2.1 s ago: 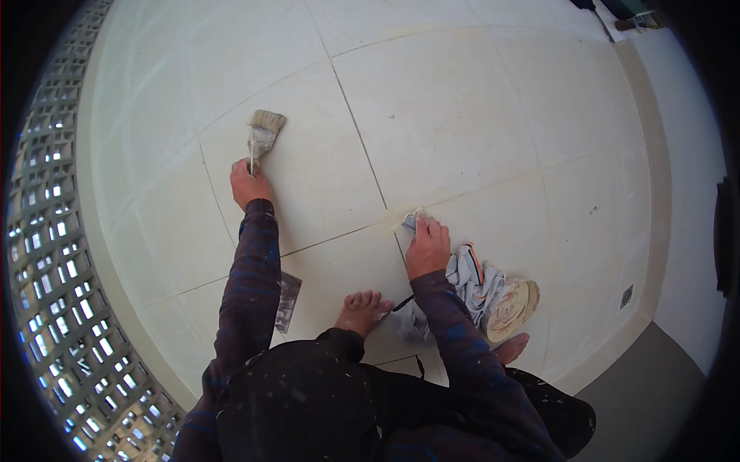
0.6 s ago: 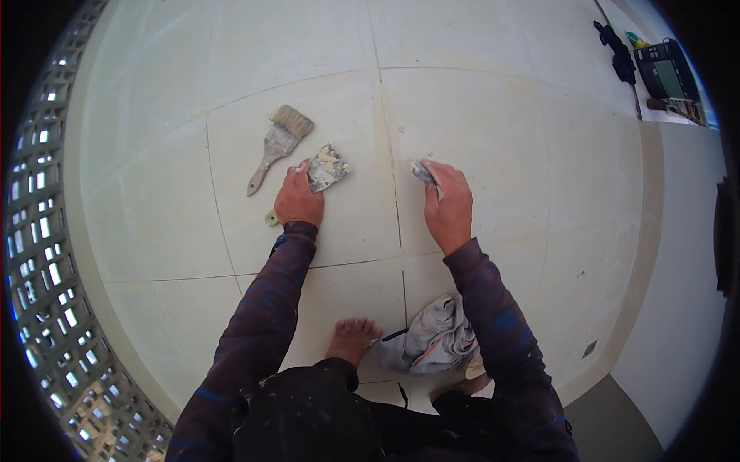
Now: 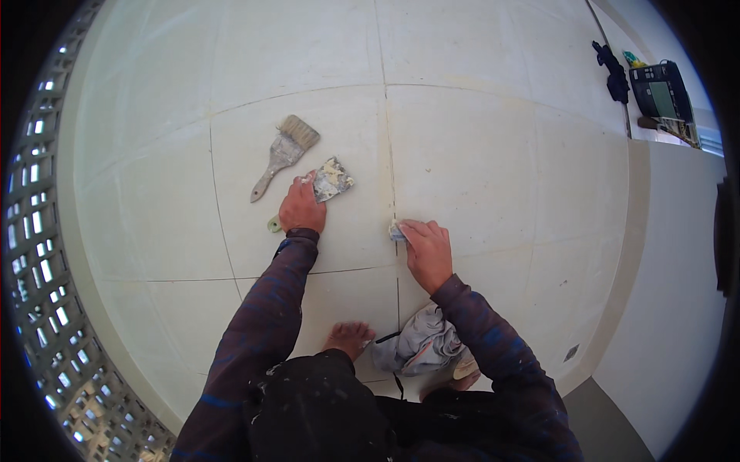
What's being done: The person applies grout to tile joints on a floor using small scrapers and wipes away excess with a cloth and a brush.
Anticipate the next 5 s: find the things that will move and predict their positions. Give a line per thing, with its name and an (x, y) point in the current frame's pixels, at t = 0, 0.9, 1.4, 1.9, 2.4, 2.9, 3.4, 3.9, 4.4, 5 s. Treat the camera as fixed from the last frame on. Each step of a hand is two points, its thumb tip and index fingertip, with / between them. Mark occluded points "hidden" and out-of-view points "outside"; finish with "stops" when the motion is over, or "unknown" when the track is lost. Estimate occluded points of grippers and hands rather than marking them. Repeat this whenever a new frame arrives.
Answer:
green-handled putty knife: (324, 185) (318, 183) (323, 181) (325, 182) (325, 185) (325, 190) (320, 186) (312, 169) (431, 311) (549, 461)
small handleless grout scraper: (398, 231) (390, 261) (414, 255) (396, 171) (405, 195) (380, 185) (379, 160) (475, 211) (594, 296) (616, 441)
left hand: (316, 199)/(312, 172) (312, 195)/(306, 169) (317, 192)/(312, 167) (318, 193)/(313, 168) (317, 199)/(312, 173) (315, 198)/(315, 175) (312, 198)/(310, 173) (303, 174)/(302, 158) (425, 331)/(428, 310) outside/(541, 457)
right hand: (408, 243)/(403, 228) (393, 278)/(388, 259) (418, 270)/(416, 253) (410, 182)/(403, 168) (414, 207)/(406, 191) (398, 176)/(384, 168) (396, 165)/(383, 156) (444, 302)/(432, 288) (605, 303)/(597, 286) (606, 443)/(612, 439)

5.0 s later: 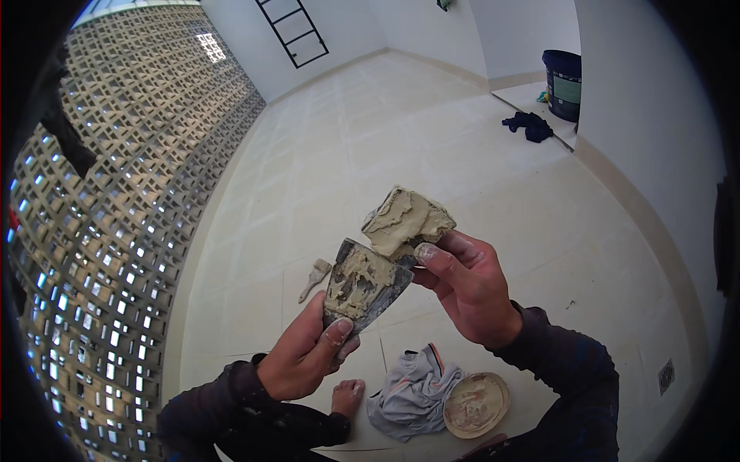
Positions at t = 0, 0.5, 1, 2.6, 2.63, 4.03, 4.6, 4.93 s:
green-handled putty knife: (356, 295) (356, 294) (353, 301) (362, 308) (362, 307) (302, 344) (322, 338) (332, 334)
small handleless grout scraper: (407, 225) (413, 234) (416, 256) (404, 287) (405, 287) (310, 321) (333, 315) (349, 315)
left hand: (346, 321)/(353, 298) (347, 324)/(355, 304) (344, 324)/(350, 305) (368, 325)/(360, 295) (369, 324)/(360, 293) (303, 338)/(307, 332) (322, 337)/(320, 329) (329, 336)/(333, 328)
right hand: (427, 249)/(400, 230) (428, 261)/(403, 243) (414, 289)/(400, 275) (435, 284)/(437, 283) (437, 283)/(438, 282) (338, 345)/(335, 334) (336, 326)/(333, 320) (347, 329)/(351, 319)

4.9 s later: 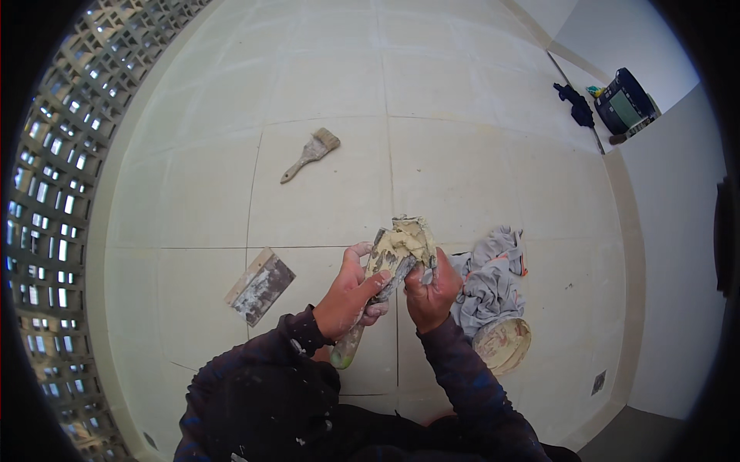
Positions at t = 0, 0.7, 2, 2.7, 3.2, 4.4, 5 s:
green-handled putty knife: (383, 266) (340, 224) (302, 247) (233, 269) (241, 287) (197, 285) (356, 171)
small handleless grout scraper: (414, 243) (411, 256) (322, 227) (414, 252) (373, 246) (365, 240) (338, 256)
wide rectangular scraper with wooden grip: (260, 286) (260, 286) (260, 286) (260, 286) (260, 286) (220, 283) (358, 189)
left hand: (385, 273)/(376, 252) (337, 235)/(342, 224) (295, 261)/(301, 219) (240, 272)/(232, 258) (249, 295)/(238, 281) (208, 290)/(203, 287) (352, 176)/(348, 170)
right hand: (411, 264)/(414, 247) (420, 264)/(415, 246) (327, 227)/(321, 219) (409, 252)/(409, 252) (373, 258)/(379, 241) (357, 247)/(362, 235) (242, 258)/(247, 247)

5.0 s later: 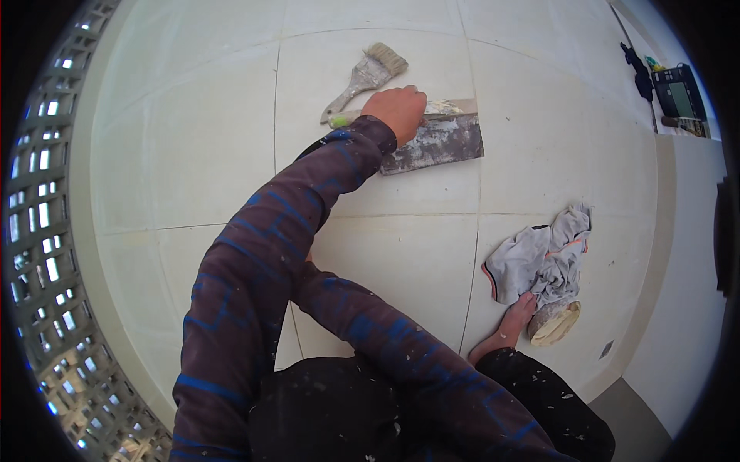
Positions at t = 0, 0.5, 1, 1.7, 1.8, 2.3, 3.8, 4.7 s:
green-handled putty knife: (425, 110) (417, 119) (193, 265) stops
small handleless grout scraper: (404, 228) (375, 241) (276, 191) (258, 91) (254, 122) (256, 198) (263, 195) (274, 249)
wide rectangular scraper with wooden grip: (431, 137) (421, 151) stops
left hand: (420, 117)/(412, 107) (401, 127)/(400, 117) (195, 272)/(182, 259) (195, 277)/(180, 267) (194, 276)/(180, 265) (195, 275)/(178, 265) (197, 271)/(180, 261) (203, 272)/(185, 267)
right hand: (271, 241)/(274, 222) (373, 257)/(379, 237) (278, 189)/(279, 180) (272, 93)/(264, 89) (268, 127)/(258, 122) (268, 207)/(255, 197) (278, 209)/(263, 200) (290, 247)/(273, 241)

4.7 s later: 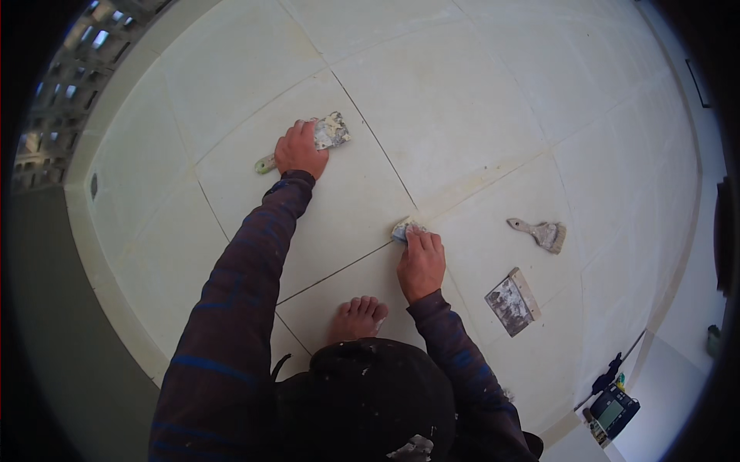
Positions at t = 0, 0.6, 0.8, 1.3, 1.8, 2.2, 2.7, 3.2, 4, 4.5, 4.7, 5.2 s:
green-handled putty knife: (323, 135) (312, 147) (323, 144) (321, 145) (316, 139) (317, 139) (317, 137) (316, 139) (325, 139) stops
small handleless grout scraper: (406, 231) (368, 160) (391, 104) (387, 145) (462, 252) (489, 188) (443, 212) (434, 240) (383, 125) (399, 135) (368, 121) (398, 128)
left hand: (319, 147)/(316, 124) (318, 159)/(302, 141) (325, 156)/(309, 137) (322, 156)/(307, 140) (315, 150)/(302, 137) (315, 150)/(302, 137) (317, 149)/(303, 136) (316, 151)/(302, 138) (325, 150)/(309, 135) stops
right hand: (416, 246)/(414, 229) (379, 165)/(377, 154) (396, 113)/(393, 102) (398, 153)/(391, 145) (471, 253)/(468, 240) (494, 204)/(495, 188) (446, 227)/(445, 212) (448, 241)/(439, 228) (399, 133)/(392, 122) (416, 138)/(401, 132) (387, 122)/(372, 119) (414, 131)/(402, 122)

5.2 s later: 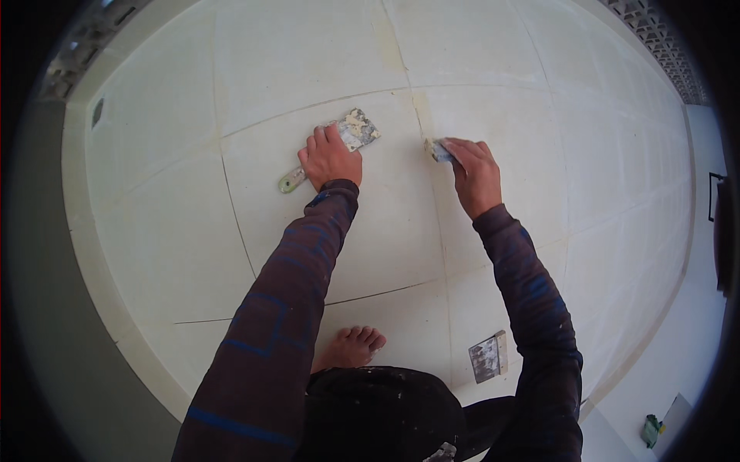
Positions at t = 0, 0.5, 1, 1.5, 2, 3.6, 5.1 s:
green-handled putty knife: (350, 134) (346, 134) (347, 135) (346, 133) (336, 131) (330, 78) (331, 360)
small handleless grout scraper: (439, 151) (436, 204) (418, 140) (442, 173) (428, 211) (400, 388) (435, 396)
left hand: (346, 148)/(334, 126) (342, 149)/(329, 127) (343, 150)/(331, 128) (344, 149)/(330, 125) (334, 143)/(322, 123) (317, 88)/(308, 78) (318, 369)/(331, 358)
right hand: (456, 162)/(446, 147) (452, 199)/(438, 185) (434, 145)/(422, 133) (459, 182)/(446, 164) (437, 222)/(428, 208) (395, 395)/(400, 387) (433, 400)/(438, 397)

